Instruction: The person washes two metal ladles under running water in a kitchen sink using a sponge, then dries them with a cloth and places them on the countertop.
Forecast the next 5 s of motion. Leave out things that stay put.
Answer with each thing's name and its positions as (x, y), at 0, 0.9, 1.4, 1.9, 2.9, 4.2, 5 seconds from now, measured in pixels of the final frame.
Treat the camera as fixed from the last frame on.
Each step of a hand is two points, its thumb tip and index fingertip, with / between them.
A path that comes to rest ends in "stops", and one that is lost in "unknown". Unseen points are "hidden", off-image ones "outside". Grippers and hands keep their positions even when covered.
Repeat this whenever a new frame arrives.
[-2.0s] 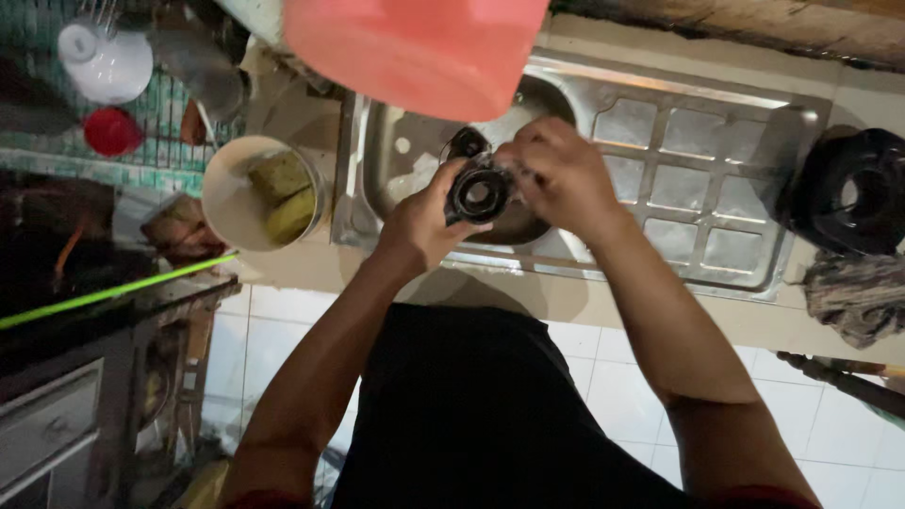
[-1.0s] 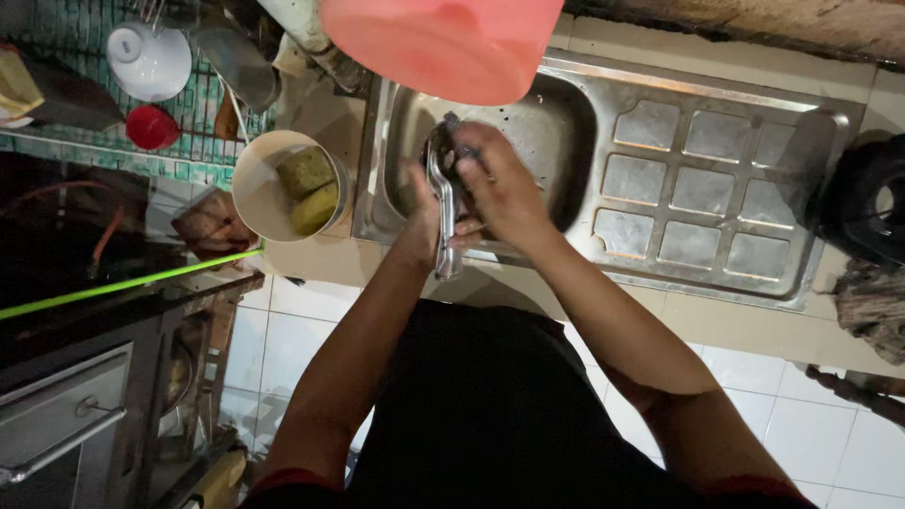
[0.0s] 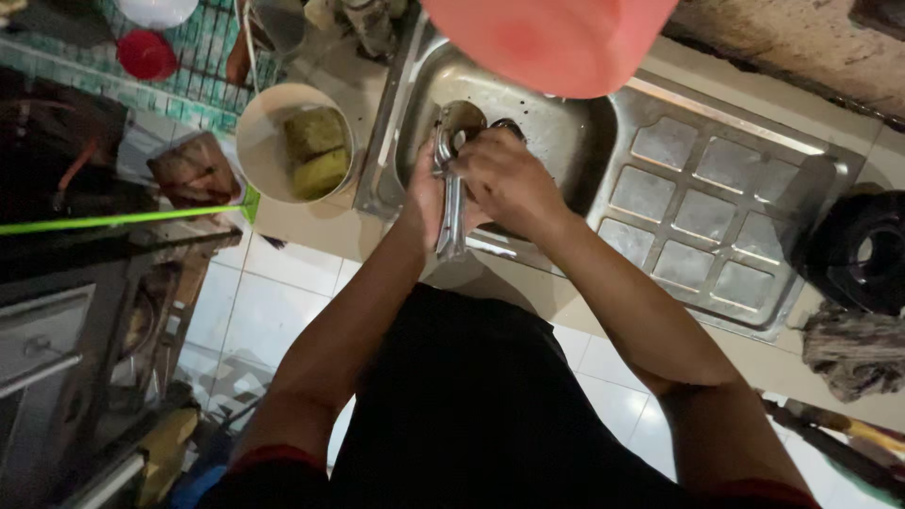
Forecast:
metal ladle-shaped burner with a black round head: (452, 177) (430, 164) (435, 165) (485, 171) (478, 122) (482, 129) (502, 145)
gray steel wool scrubber: (455, 167) (292, 148) (279, 155) stops
worn olive-green sponge: (314, 133) (376, 122) (419, 115) (483, 136) (505, 179) (498, 135) (511, 111)
left hand: (429, 143)/(485, 152) (407, 151)/(454, 162) (413, 131)/(455, 153) (464, 131)/(509, 160) (439, 107)/(487, 99) (478, 133)/(494, 137) (505, 153)/(512, 172)
right hand: (467, 184)/(452, 171) (319, 137)/(308, 127) (437, 141)/(425, 91) (495, 162)/(492, 125) (522, 198)/(513, 173) (512, 153)/(509, 141) (524, 126)/(524, 106)

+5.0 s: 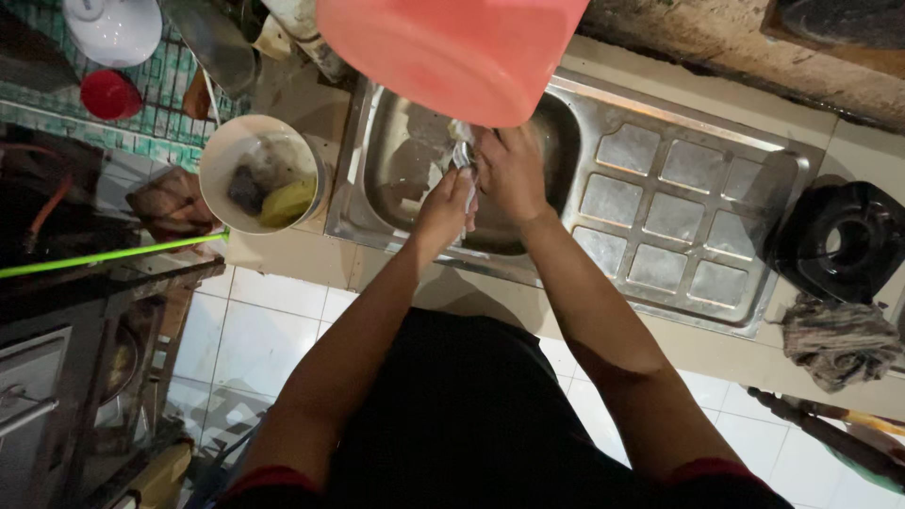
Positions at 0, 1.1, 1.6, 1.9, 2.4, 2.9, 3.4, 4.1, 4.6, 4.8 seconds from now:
metal ladle-shaped burner with a black round head: (464, 164) (458, 164) (445, 168) (430, 152) (453, 179) (447, 182) (451, 187) (456, 197) stops
worn olive-green sponge: (464, 133) (521, 140) (467, 180) (446, 216) (463, 177) (472, 184) (516, 149) (479, 174) (498, 149) (497, 193)
left hand: (466, 172)/(476, 189) (453, 157)/(462, 170) (429, 152)/(469, 159) (416, 138)/(456, 165) (442, 168)/(474, 169) (443, 184)/(457, 226) (439, 183)/(479, 196) (456, 210)/(465, 220) (455, 208)/(470, 212) (452, 209)/(463, 218)
right hand: (479, 146)/(477, 127) (499, 146)/(492, 140) (474, 197)/(471, 182) (463, 232)/(457, 215) (462, 201)/(464, 187) (483, 199)/(478, 181) (526, 164)/(525, 151) (489, 179)/(480, 164) (513, 156)/(501, 146) (504, 188)/(496, 181)

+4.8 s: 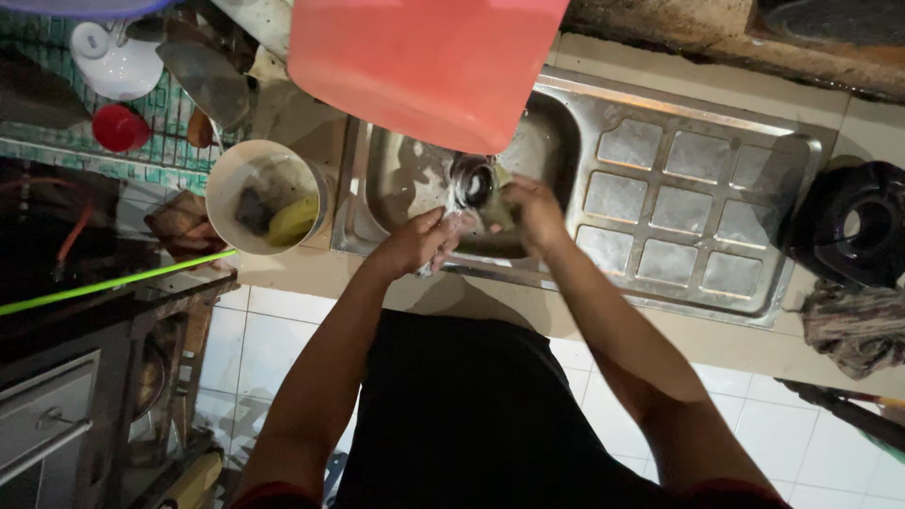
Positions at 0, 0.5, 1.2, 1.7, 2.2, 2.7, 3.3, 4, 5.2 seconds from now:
metal ladle-shaped burner with a black round head: (461, 204) (455, 187) (438, 171) (444, 173) (433, 169) (423, 164) (425, 162) (454, 182) (422, 176)
worn olive-green sponge: (496, 201) (473, 193) (444, 175) (453, 223) (462, 228) (444, 212) (492, 189) hidden (266, 186)
left hand: (453, 220)/(464, 228) (439, 184)/(460, 230) (405, 174)/(458, 172) (424, 172)/(469, 190) (412, 160)/(465, 171) (408, 158)/(445, 158) (407, 145)/(440, 149) (457, 187)/(462, 202) (435, 188)/(441, 194)
right hand: (504, 195)/(495, 188) (471, 205)/(467, 207) (451, 207)/(449, 187) (469, 235)/(459, 219) (479, 239)/(471, 228) (461, 229)/(451, 220) (496, 204)/(489, 187) (492, 161)/(488, 156) (497, 90)/(490, 70)

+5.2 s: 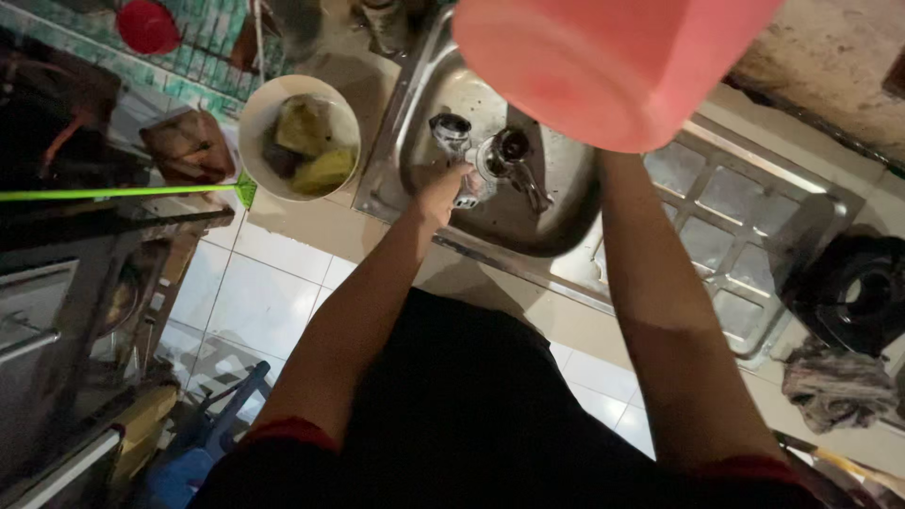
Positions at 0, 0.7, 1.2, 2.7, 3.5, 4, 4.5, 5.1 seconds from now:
metal ladle-shaped burner with a black round head: (457, 153) (502, 154) (501, 163) (482, 163) (483, 137) (486, 154) (473, 125) (510, 154)
left hand: (468, 168)/(471, 175) (503, 120)/(519, 128) (510, 148)/(514, 150) (480, 188)/(475, 187) (496, 174)/(495, 161) (501, 193)/(494, 186) (493, 139)/(495, 141) (523, 187)/(523, 185)
right hand: (565, 82)/(563, 60) (525, 138)/(518, 114) (515, 136)/(516, 131) (498, 111)/(503, 107) (511, 111)/(513, 100) (516, 122)/(508, 115) (509, 129)/(504, 126) (501, 157)/(513, 153)

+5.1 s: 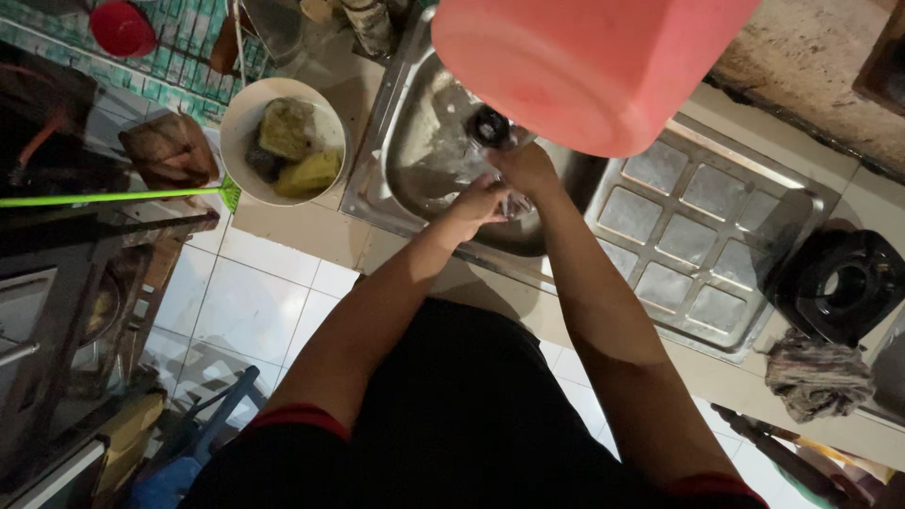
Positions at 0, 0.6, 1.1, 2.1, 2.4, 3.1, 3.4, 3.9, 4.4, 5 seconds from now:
metal ladle-shaped burner with a black round head: (496, 153) (466, 169) (467, 161) (649, 246) stops
metal ladle-shaped burner with a black round head: (519, 176) (519, 176) (519, 176) (519, 176) (519, 176) (549, 199) (566, 202) (512, 212) (440, 173) (403, 176)
worn olive-green sponge: (287, 129) (287, 129) (287, 129) (287, 129) (287, 129) (287, 129) (287, 129) (287, 129) (287, 129) (268, 114)
left hand: (509, 185)/(510, 183) (465, 158)/(454, 147) (485, 168)/(468, 136) (506, 123)/(499, 134) (495, 128)/(493, 135) (565, 23)/(587, 24) (582, 90)/(572, 60) (480, 184)/(487, 180) (430, 179)/(433, 169) (390, 187)/(405, 189)
right hand: (487, 156)/(499, 152) (483, 167)/(477, 159) (484, 147)/(481, 142) (644, 279)/(637, 286) (580, 214)/(582, 200) (534, 235)/(544, 208) (551, 238)/(551, 220) (536, 223)/(542, 212) (340, 161)/(332, 146) (275, 124)/(266, 114)

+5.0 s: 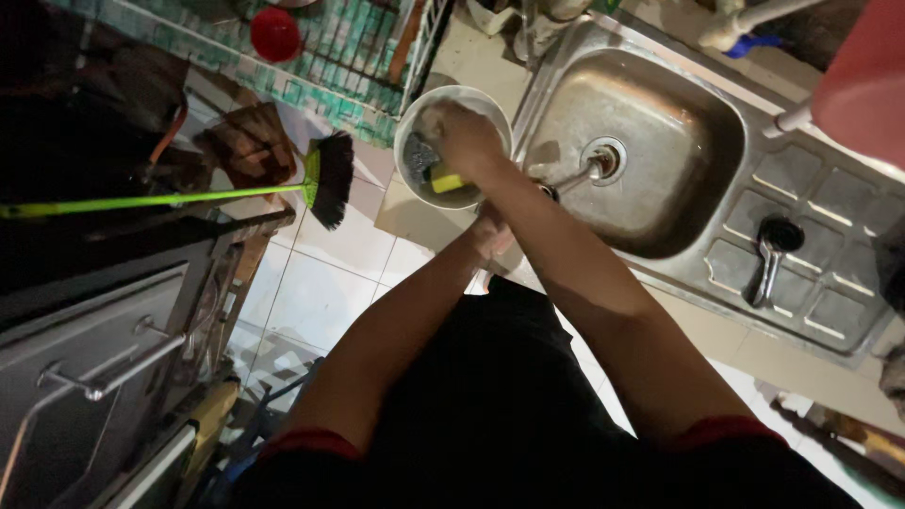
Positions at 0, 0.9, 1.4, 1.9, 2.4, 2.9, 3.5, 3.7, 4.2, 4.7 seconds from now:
metal ladle-shaped burner with a black round head: (566, 184) (618, 168) (631, 160) (644, 166) (635, 169) (620, 188) (617, 193) (613, 201) (632, 201) (629, 181)
worn olive-green sponge: (431, 124) (638, 194) (622, 211) (645, 193) (678, 177) (645, 174) (639, 184) (616, 186) (623, 186) (650, 178)
left hand: (529, 193)/(538, 194) (585, 156)/(587, 165) (607, 143)/(604, 147) (621, 156)/(616, 159) (617, 163)/(612, 153) (635, 186)/(627, 166) (627, 206)/(631, 148) (627, 202)/(644, 137) (642, 201)/(659, 141) (639, 189)/(637, 145)
right hand: (440, 134)/(429, 124) (632, 214)/(634, 194) (620, 221)/(628, 202) (658, 182)/(652, 186) (678, 175)/(680, 170) (654, 190)/(651, 167) (640, 207)/(636, 180) (625, 219)/(621, 186) (650, 199)/(642, 178) (675, 190)/(666, 171)

